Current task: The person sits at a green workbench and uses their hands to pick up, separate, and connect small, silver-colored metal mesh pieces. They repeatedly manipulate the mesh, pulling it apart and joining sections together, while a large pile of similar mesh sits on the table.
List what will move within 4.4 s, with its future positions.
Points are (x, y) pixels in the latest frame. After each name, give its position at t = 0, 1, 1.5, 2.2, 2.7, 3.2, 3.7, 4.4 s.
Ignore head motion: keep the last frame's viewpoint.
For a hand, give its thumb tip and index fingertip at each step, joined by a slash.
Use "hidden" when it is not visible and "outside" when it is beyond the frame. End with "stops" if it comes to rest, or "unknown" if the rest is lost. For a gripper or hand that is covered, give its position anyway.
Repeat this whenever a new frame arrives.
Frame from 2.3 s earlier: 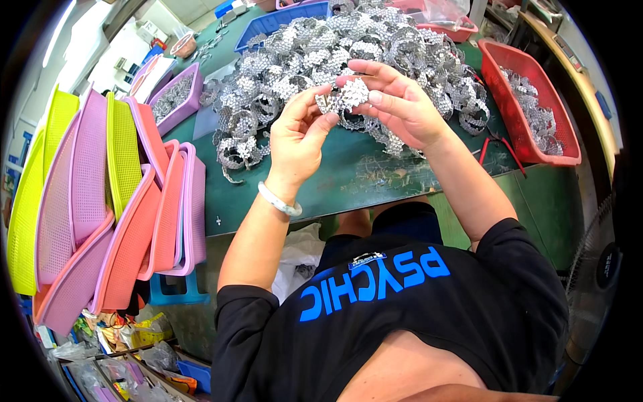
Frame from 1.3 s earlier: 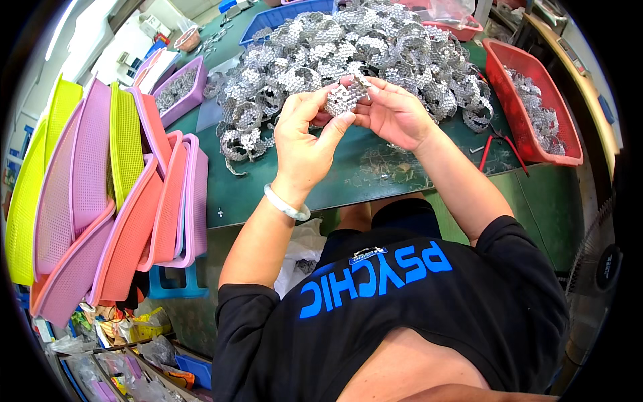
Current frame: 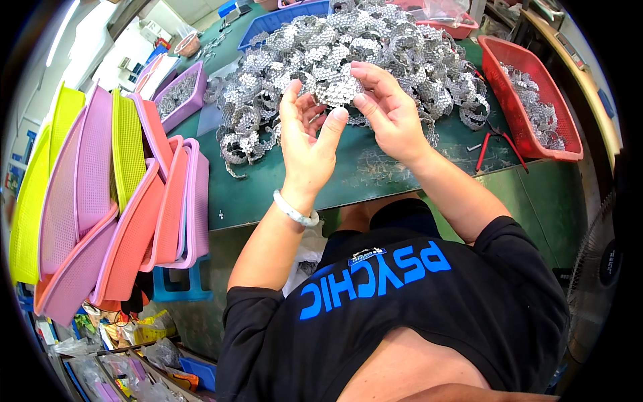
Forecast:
silver metal mesh band: (338, 90) (343, 97) (335, 94) (328, 94) (315, 102) (315, 106) (315, 113) (329, 116)
left hand: (343, 113)/(298, 84) (326, 114)/(314, 83) (307, 110)/(302, 102) (303, 110)/(305, 101) (315, 114)/(311, 105) (290, 117)/(325, 106) (276, 122)/(322, 114) (294, 114)/(339, 118)
right hand: (355, 98)/(353, 73) (360, 112)/(359, 72) (356, 115)/(366, 74) (355, 122)/(354, 90) (351, 140)/(344, 114) (344, 159)/(333, 146) (347, 167)/(337, 153) (362, 115)/(348, 82)

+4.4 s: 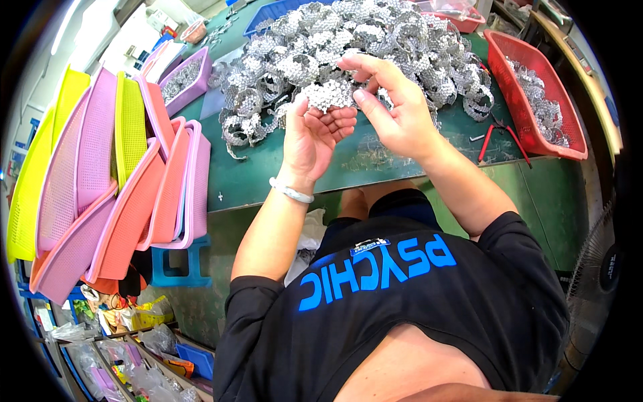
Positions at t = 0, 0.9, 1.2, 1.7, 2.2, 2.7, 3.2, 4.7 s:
silver metal mesh band: (330, 96) (344, 97) (357, 91) (548, 59) hidden hidden hidden hidden
silver metal mesh band: hidden hidden hidden hidden hidden (417, 5) outside (357, 97)
left hand: (295, 95)/(341, 100) (316, 94)/(338, 107) (325, 94)/(344, 101) (334, 117)/(346, 118) (342, 131)/(349, 127) (343, 140)/(347, 133) (345, 137)/(348, 131) (369, 120)/(361, 117)
right hand: (363, 95)/(349, 62) (358, 90)/(346, 72) (376, 83)/(363, 64) (552, 57)/(549, 45) (420, 17)/(424, 9) (419, 9)/outside outside (368, 99)/(349, 96)

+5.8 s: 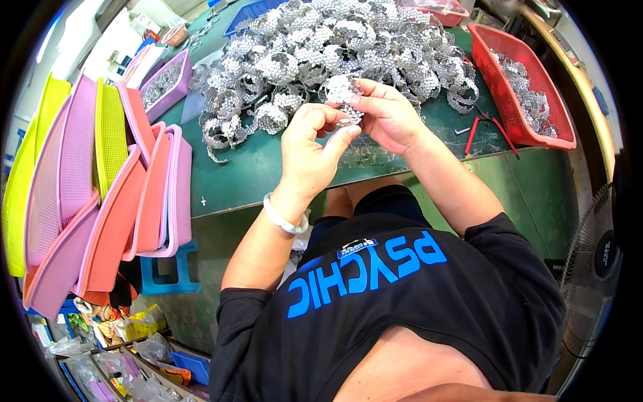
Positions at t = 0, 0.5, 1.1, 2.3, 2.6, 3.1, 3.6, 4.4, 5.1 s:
silver metal mesh band: (344, 98) (343, 100) (341, 94) (340, 91) (336, 93) (330, 97) stops
left hand: (354, 132)/(345, 120) (344, 125)/(337, 114) (329, 117)/(312, 106) (335, 122)/(317, 106) (336, 119)/(317, 106) (335, 117)/(315, 108) (333, 112)/(314, 109) (324, 108)/(318, 111) (334, 116)/(309, 111)
right hand: (353, 97)/(337, 86) (352, 95)/(332, 75) (357, 97)/(340, 65) (341, 114)/(361, 57) (344, 117)/(356, 61) (346, 123)/(348, 70) (347, 124)/(347, 72) (351, 124)/(357, 68) (352, 109)/(350, 75)

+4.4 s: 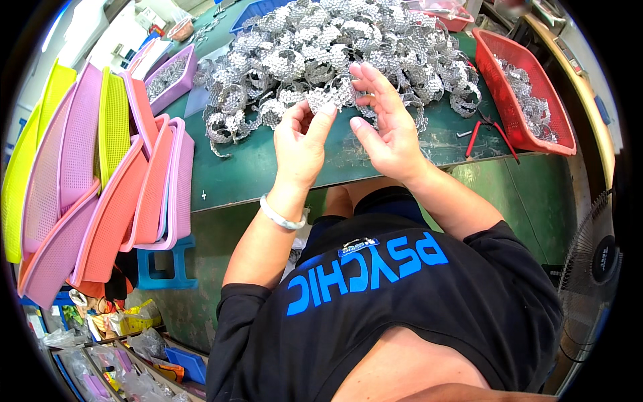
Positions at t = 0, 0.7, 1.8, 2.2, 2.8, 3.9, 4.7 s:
silver metal mesh band: (331, 95) (333, 96) (332, 95) (328, 91) (316, 92) (311, 101) (341, 111)
left hand: (330, 105)/(324, 108) (339, 114)/(314, 108) (332, 113)/(306, 99) (309, 109)/(308, 97) (291, 108)/(305, 94) (281, 98)/(306, 95) (314, 97)/(325, 100)
right hand: (356, 122)/(364, 67) (357, 107)/(356, 74) (357, 108)/(361, 72) (359, 112)/(366, 68) (355, 126)/(361, 72) (349, 132)/(350, 88) (355, 97)/(350, 82)

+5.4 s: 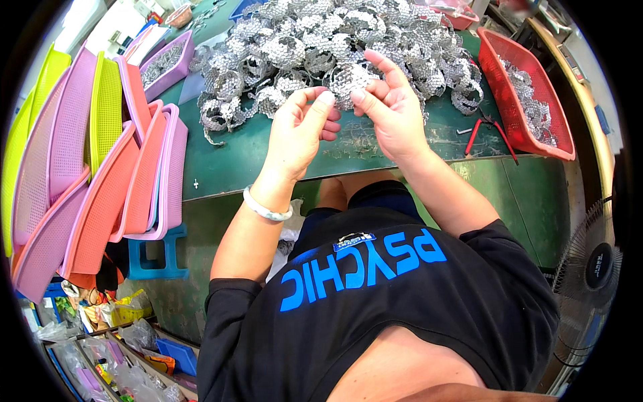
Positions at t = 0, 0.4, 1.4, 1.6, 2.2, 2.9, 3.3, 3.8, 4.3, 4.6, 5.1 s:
silver metal mesh band: (351, 84) (346, 83) (339, 92) (338, 93) (339, 97) (337, 98) (334, 98) (314, 105) (249, 228) hidden hidden
left hand: (329, 95)/(330, 94) (352, 99)/(330, 80) (333, 123)/(315, 64) (329, 121)/(316, 63) (331, 124)/(323, 64) (341, 122)/(322, 61) (339, 118)/(319, 64) (318, 122)/(303, 77) (247, 228)/(249, 227) (265, 249)/(266, 258) (276, 226)/(275, 226)
right hand: (355, 93)/(365, 57) (347, 112)/(368, 60) (346, 115)/(372, 54) (345, 119)/(370, 59) (345, 125)/(360, 81) (348, 124)/(361, 82) (345, 123)/(365, 73) (342, 124)/(352, 78) (365, 91)/(350, 77) (366, 87)/(346, 79) (363, 91)/(346, 83)

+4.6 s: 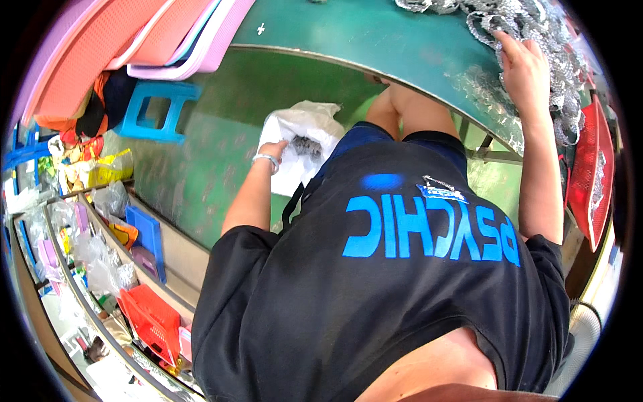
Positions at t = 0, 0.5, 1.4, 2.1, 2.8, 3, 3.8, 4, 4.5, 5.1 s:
silver metal mesh band: hidden hidden (500, 3) (507, 6) (515, 7) (507, 17) (501, 35) (497, 42) (500, 43) (492, 38)
left hand: (285, 141)/(281, 150) (315, 121)/(311, 120) (444, 82)/(444, 74) (448, 68)/(447, 59) outside (501, 13)/(497, 9) (476, 50)/(486, 19) (501, 65)/(490, 18) (504, 71)/(486, 17) (499, 63)/(476, 15)
right hand: (506, 51)/(495, 31) (503, 52)/(492, 33) (501, 5)/(510, 4) (507, 12)/(514, 8) (521, 35)/(530, 22) (512, 45)/(524, 32) (508, 67)/(525, 25) (501, 69)/(527, 27) (501, 67)/(522, 27) (494, 63)/(513, 22)

